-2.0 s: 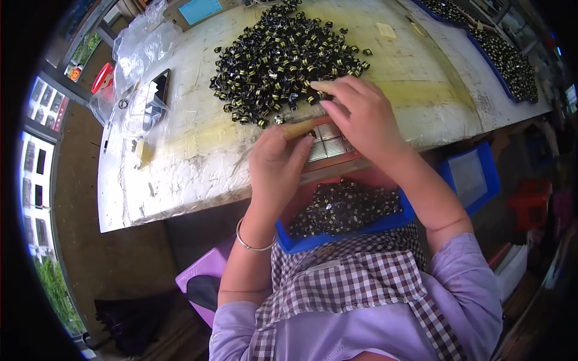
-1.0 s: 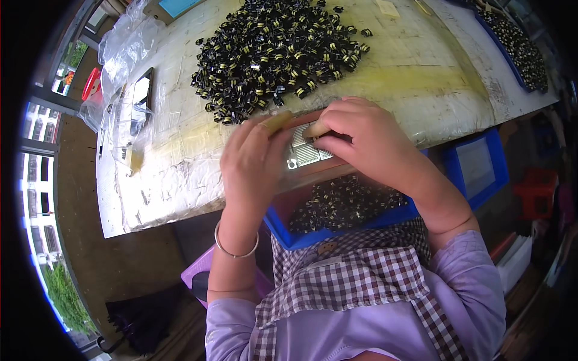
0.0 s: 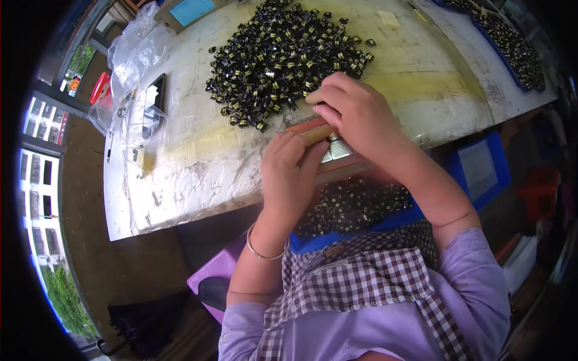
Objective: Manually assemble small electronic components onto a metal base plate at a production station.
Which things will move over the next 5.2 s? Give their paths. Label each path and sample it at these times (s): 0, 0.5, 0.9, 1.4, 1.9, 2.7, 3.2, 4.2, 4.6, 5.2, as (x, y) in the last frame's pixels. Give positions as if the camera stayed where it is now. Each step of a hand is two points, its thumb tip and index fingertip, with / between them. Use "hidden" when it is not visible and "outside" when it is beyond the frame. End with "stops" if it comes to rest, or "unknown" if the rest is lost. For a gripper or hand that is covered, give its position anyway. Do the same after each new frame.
small black and yellow component: hidden hidden (346, 118) (340, 123) (324, 138) (328, 137) (328, 136) (324, 142) (342, 160) (342, 160)
small black and yellow component: hidden hidden hidden hidden (277, 122) (293, 131) (286, 137) hidden hidden (328, 139)
left hand: (322, 147)/(320, 134) (328, 145)/(325, 137) (322, 145)/(317, 138) (323, 143)/(317, 138) (277, 125)/(267, 116) (298, 132)/(283, 131) (290, 137)/(285, 126) (289, 138)/(283, 126) (289, 139)/(282, 127) (326, 144)/(323, 133)
right hand: (320, 107)/(318, 100) (336, 119)/(338, 106) (340, 127)/(337, 108) (343, 127)/(335, 114) (329, 143)/(327, 133) (332, 140)/(329, 129) (337, 138)/(329, 129) (343, 144)/(334, 133) (329, 108)/(327, 102) (339, 117)/(342, 104)

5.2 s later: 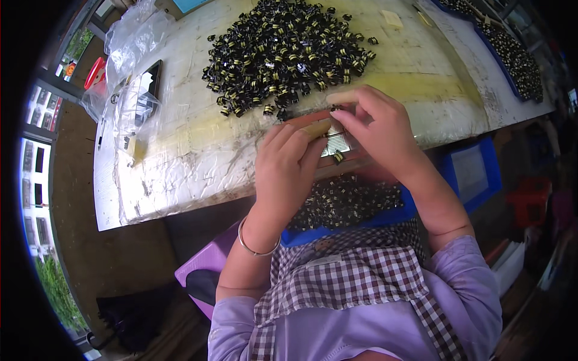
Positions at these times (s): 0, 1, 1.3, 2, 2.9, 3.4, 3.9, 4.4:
small black and yellow component: (324, 135) (329, 136) (338, 158) (338, 158) (338, 158) hidden hidden hidden
small black and yellow component: (334, 107) (335, 117) (330, 122) (319, 133) (327, 150) (327, 150) hidden hidden
small black and yellow component: hidden hidden hidden hidden (307, 93) (336, 115) (324, 136) (317, 138)
left hand: (321, 140)/(319, 129) (324, 138)/(323, 127) (320, 153)/(320, 138) (283, 126)/(284, 109) (287, 135)/(278, 124) (321, 145)/(313, 143) (311, 141)/(309, 132) (287, 126)/(275, 119)
right hand: (336, 114)/(340, 100) (340, 122)/(339, 109) (332, 136)/(327, 124) (329, 137)/(325, 126) (308, 98)/(306, 86) (338, 122)/(333, 107) (332, 133)/(326, 123) (326, 142)/(326, 133)

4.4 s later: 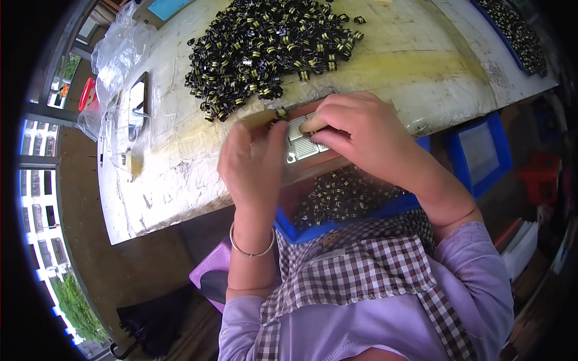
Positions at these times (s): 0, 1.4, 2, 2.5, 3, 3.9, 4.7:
small black and yellow component: hidden (318, 108) (305, 132) (304, 133) (312, 125) hidden hidden
left hand: (275, 124)/(262, 118) (315, 135)/(308, 128) (288, 116)/(287, 102) (285, 125)/(281, 114) (286, 126)/(280, 119) (285, 125)/(274, 119) (313, 134)/(302, 133)
right hand: (317, 137)/(316, 127) (323, 111)/(320, 93) (317, 136)/(320, 123) (316, 135)/(315, 124) (317, 132)/(314, 121) (322, 102)/(314, 81) (326, 110)/(315, 93)

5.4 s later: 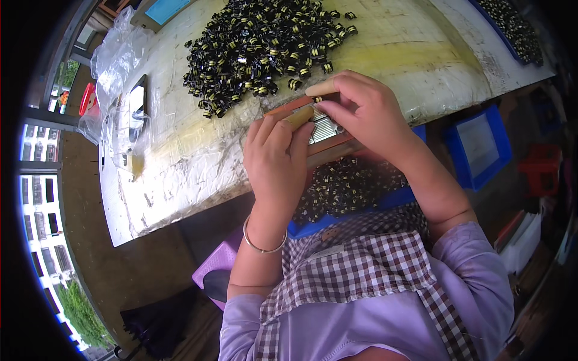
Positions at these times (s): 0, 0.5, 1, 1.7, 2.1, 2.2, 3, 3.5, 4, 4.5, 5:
small black and yellow component: (317, 99) (319, 97) (317, 97) (317, 95) (316, 95) (316, 95) (303, 126) (304, 124) (305, 123) (317, 143) hidden
small black and yellow component: hidden hidden hidden hidden hidden hidden (276, 113) (279, 115) (283, 116) (275, 118) (309, 121)
left hand: (309, 125)/(299, 125) (309, 124)/(301, 120) (310, 124)/(302, 118) (309, 125)/(301, 118) (310, 124)/(306, 114) (306, 123)/(304, 112) (278, 116)/(269, 97) (280, 122)/(272, 104) (286, 121)/(277, 102) (277, 123)/(267, 103) (303, 127)/(300, 109)
right hand: (323, 105)/(314, 88) (324, 102)/(318, 87) (320, 102)/(313, 85) (320, 100)/(314, 85) (320, 99)/(313, 84) (320, 99)/(315, 85) (314, 125)/(310, 118) (313, 126)/(315, 114) (317, 128)/(318, 118) (306, 124)/(298, 115) (319, 93)/(318, 76)

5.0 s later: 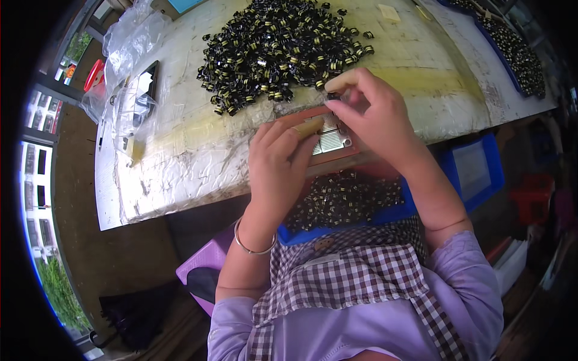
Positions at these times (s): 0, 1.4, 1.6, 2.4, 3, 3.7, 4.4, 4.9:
small black and yellow component: (319, 132) (319, 160) (319, 160) (319, 160) hidden hidden hidden hidden
small black and yellow component: (332, 96) (312, 134) (308, 137) (318, 122) (325, 112) (316, 133) (315, 132) (314, 129)
small black and yellow component: hidden (293, 113) (293, 113) (293, 113) (293, 113) (300, 122) stops
left hand: (310, 137)/(310, 119) (279, 124)/(272, 115) (288, 128)/(283, 113) (313, 139)/(310, 130) (310, 135)/(310, 123) (294, 131)/(291, 125) (301, 131)/(295, 122) (299, 128)/(292, 123)
right hand: (330, 106)/(331, 90) (321, 137)/(317, 128) (321, 137)/(316, 127) (334, 133)/(335, 124) (330, 119)/(324, 100) (324, 135)/(323, 126) stops

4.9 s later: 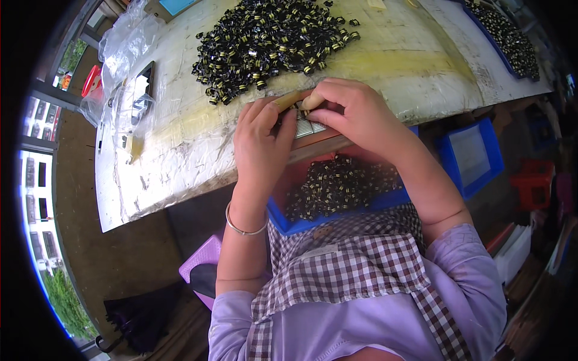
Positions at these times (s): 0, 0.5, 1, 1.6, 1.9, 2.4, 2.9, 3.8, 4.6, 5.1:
blue plastic tray of components: (340, 186) (340, 186) (340, 186) (340, 186) (340, 186) (340, 186) (340, 186) (336, 180) (337, 166) (338, 169)
small black and yellow component: (295, 106) (315, 114) hidden hidden hidden hidden hidden hidden hidden hidden
small black and yellow component: hidden (322, 70) (318, 98) (321, 99) (321, 97) (315, 98) hidden hidden hidden hidden
left hand: (291, 113)/(285, 109) (308, 120)/(311, 107) (304, 121)/(303, 111) (311, 123)/(312, 108) (310, 118)/(314, 104) (298, 116)/(302, 99) (303, 132)/(303, 118) (272, 203)/(248, 191) (278, 195)/(289, 188) (275, 200)/(288, 194)
right hand: (313, 116)/(313, 106) (321, 73)/(331, 68) (325, 103)/(317, 89) (327, 102)/(321, 90) (326, 101)/(319, 90) (325, 100)/(318, 88) (315, 116)/(308, 107) (401, 156)/(408, 139) (404, 148)/(392, 146) (403, 150)/(387, 152)

